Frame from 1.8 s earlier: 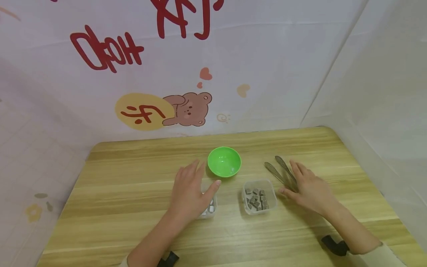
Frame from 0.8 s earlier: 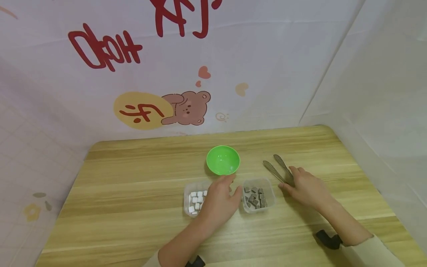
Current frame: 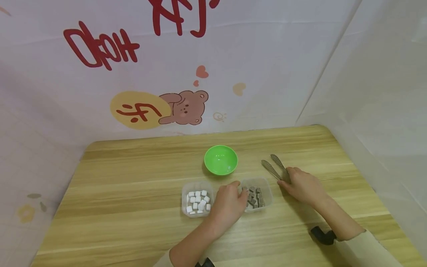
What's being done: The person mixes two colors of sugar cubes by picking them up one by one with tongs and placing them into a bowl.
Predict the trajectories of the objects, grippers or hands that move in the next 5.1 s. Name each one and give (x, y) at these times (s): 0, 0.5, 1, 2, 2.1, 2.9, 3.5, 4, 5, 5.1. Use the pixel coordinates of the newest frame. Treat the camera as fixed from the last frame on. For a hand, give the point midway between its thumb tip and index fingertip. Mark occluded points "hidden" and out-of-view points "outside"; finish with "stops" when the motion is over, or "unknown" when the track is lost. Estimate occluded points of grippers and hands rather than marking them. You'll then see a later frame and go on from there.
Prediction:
metal tongs: (281, 172) (287, 166) (291, 162) (285, 178) (283, 179) (268, 185) (264, 186) stops
right hand: (285, 179) (293, 173) (300, 169) (293, 181) (291, 182) (275, 186) (270, 187) stops

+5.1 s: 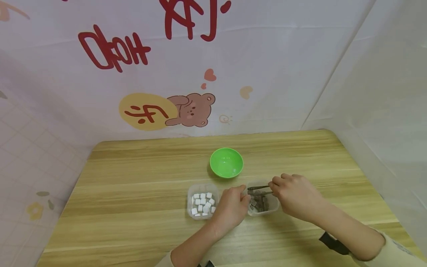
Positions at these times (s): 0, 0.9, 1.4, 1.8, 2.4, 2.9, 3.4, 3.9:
metal tongs: (270, 189) (274, 176) (257, 163) (265, 164) (283, 166) (285, 175) (283, 186) (276, 190)
brown sugar cube: (250, 191) (250, 177) (236, 163) (222, 165) stops
right hand: (277, 191) (281, 177) (264, 167) (272, 166) (289, 168) (290, 176) (287, 186) (284, 193)

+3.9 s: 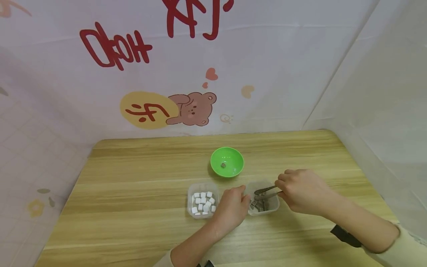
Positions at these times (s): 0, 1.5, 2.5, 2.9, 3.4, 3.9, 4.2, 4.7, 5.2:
metal tongs: (276, 191) (272, 167) (265, 163) (278, 170) (283, 183) (276, 190) stops
brown sugar cube: hidden (249, 168) (224, 166) stops
right hand: (285, 194) (280, 170) (271, 166) (284, 170) (289, 184) (288, 194) (286, 194) stops

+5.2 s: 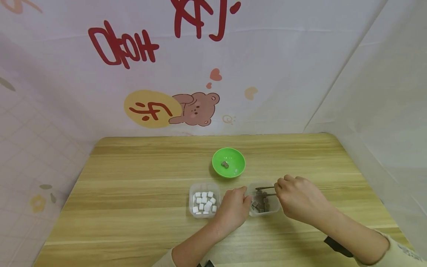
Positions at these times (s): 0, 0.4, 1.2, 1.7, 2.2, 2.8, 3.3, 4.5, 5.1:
metal tongs: (275, 191) (274, 192) (280, 191) (275, 172) (259, 164) (278, 168) (288, 181) (275, 196) (276, 196)
brown sugar cube: hidden (259, 194) (259, 191) (250, 171) (233, 168) (231, 165) stops
right hand: (287, 192) (288, 194) (286, 191) (281, 175) (264, 167) (283, 170) (294, 183) (287, 199) (285, 198)

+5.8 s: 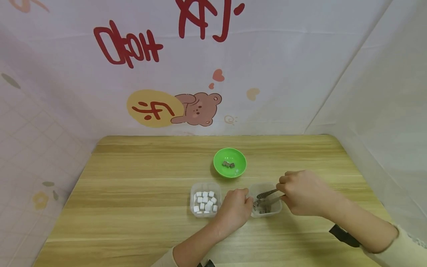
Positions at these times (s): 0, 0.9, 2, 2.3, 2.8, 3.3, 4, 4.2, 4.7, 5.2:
metal tongs: (276, 195) (283, 191) (263, 161) (277, 165) (288, 182) (283, 191) (275, 196) (275, 197) (279, 195) (283, 181)
brown sugar cube: hidden (264, 195) (231, 167) stops
brown sugar cube: hidden hidden hidden hidden hidden hidden hidden (256, 204) (258, 201) (257, 184)
right hand: (286, 197) (290, 191) (269, 162) (282, 166) (295, 182) (290, 193) (281, 198) (281, 199) (285, 197) (290, 182)

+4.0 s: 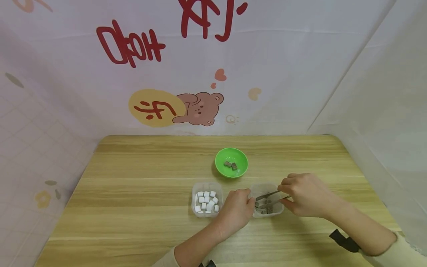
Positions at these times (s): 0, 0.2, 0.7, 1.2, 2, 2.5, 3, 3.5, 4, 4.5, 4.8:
metal tongs: (277, 197) (277, 197) (281, 195) (285, 181) (264, 163) (272, 164) (285, 171) (288, 183) (277, 193) (272, 194) (271, 195)
brown sugar cube: hidden (258, 205) (259, 201) (259, 184) (239, 165) (227, 169) stops
right hand: (283, 199) (283, 199) (287, 197) (292, 183) (272, 165) (277, 165) (287, 173) (293, 185) (283, 195) (278, 196) (278, 197)

